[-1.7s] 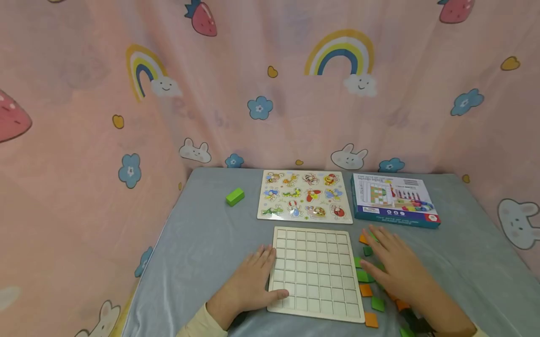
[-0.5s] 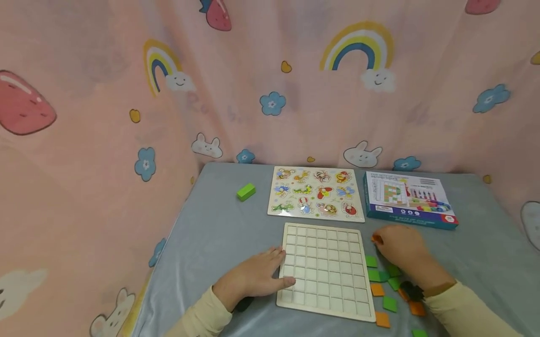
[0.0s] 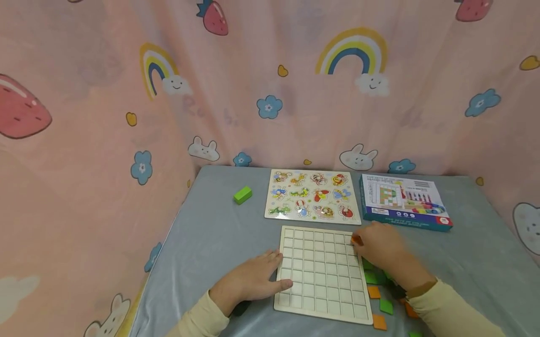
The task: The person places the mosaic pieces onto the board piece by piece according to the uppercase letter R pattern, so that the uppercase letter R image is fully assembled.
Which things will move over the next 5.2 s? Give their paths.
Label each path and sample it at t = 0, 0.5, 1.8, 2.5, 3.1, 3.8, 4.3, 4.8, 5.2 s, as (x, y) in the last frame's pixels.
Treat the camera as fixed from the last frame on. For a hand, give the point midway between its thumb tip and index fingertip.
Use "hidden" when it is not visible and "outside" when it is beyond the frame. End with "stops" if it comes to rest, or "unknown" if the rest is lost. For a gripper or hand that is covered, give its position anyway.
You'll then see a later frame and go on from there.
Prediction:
orange square tile: (355, 241) (321, 244) (309, 244) stops
light green square tile: hidden (385, 239) (379, 237) (378, 239) (322, 245) stops
orange square tile: hidden (408, 258) (408, 258) (408, 258) (408, 258) (408, 258) (408, 257) (372, 253) (343, 250)
right hand: (360, 244) (326, 248) (381, 239) (382, 242) (329, 248) (336, 241) (411, 258) unknown

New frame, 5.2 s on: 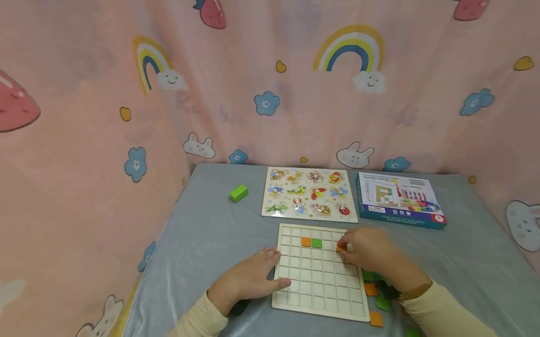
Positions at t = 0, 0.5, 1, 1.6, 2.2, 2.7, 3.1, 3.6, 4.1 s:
orange square tile: (341, 248) (329, 245) stops
dark green quarter-circle tile: (375, 251) (375, 251) (375, 251) (375, 251) (378, 250) (358, 249) (339, 248) stops
right hand: (345, 252) (334, 249) (333, 245) (368, 239) (377, 251) (359, 250) (345, 250) (342, 248) (357, 232)

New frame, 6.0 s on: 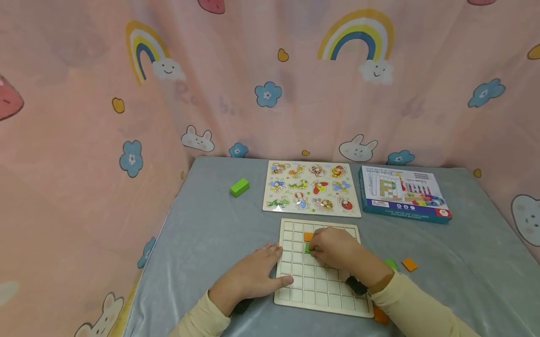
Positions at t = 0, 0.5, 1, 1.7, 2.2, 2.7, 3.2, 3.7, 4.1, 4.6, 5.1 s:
orange square tile: (409, 265) hidden hidden (398, 263) (334, 257) (309, 259) stops
light green square tile: (391, 264) (391, 264) (391, 264) (391, 264) (391, 264) (391, 264) (391, 265) (391, 266) (375, 258) (325, 262) (320, 261)
right hand: (318, 253) (337, 237) (397, 255) (397, 264) (337, 260) (316, 264) (352, 245) (394, 264) (378, 262) (332, 267) (330, 261)

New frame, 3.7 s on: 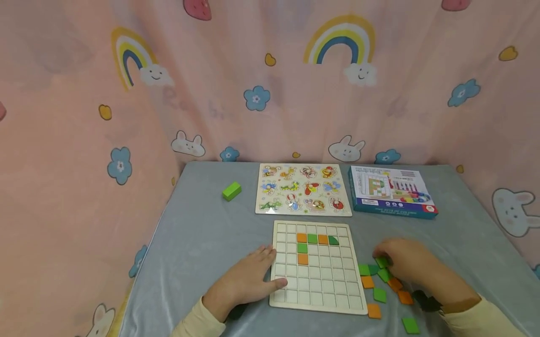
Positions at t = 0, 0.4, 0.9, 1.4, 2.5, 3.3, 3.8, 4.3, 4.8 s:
light green square tile: (382, 262) (366, 255) (318, 262) (314, 261) stops
orange square tile: (395, 284) (395, 284) hidden hidden (393, 283) (332, 265) (324, 261) stops
right hand: (385, 261) (370, 259) (325, 266) (323, 260) (395, 284) (337, 269) (329, 264) (351, 252) (375, 273)

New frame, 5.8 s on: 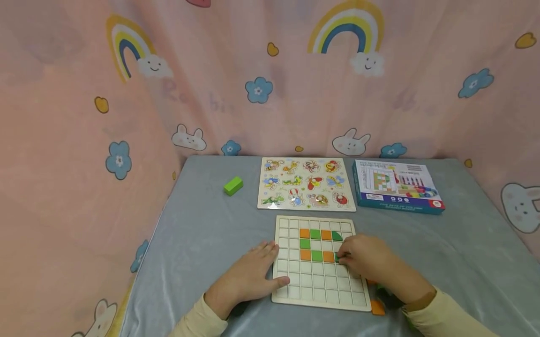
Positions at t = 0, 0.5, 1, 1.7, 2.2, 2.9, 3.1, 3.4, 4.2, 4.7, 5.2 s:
light green square tile: (367, 265) (367, 265) (367, 265) (366, 264) (369, 261) (338, 246) stops
light green square tile: hidden hidden hidden hidden hidden hidden hidden hidden hidden (391, 274) (357, 265)
right hand: (345, 261) (348, 259) (376, 282) (377, 278) (372, 264) (345, 251) (346, 251) (345, 249) (348, 248) (394, 276) (363, 271)

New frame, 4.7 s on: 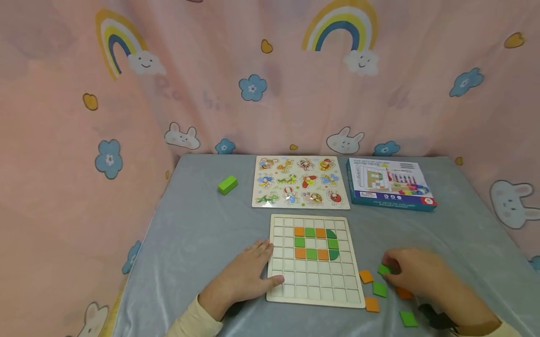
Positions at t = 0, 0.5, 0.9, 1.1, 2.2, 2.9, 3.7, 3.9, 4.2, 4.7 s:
light green square tile: (384, 271) (351, 262) (308, 269) (303, 267) stops
orange square tile: (366, 276) hidden hidden hidden (364, 275) (365, 270) (314, 269) stops
right hand: (388, 273) (357, 268) (318, 270) (313, 270) (364, 275) (367, 274) (320, 269) (317, 268) (323, 263) (371, 270)

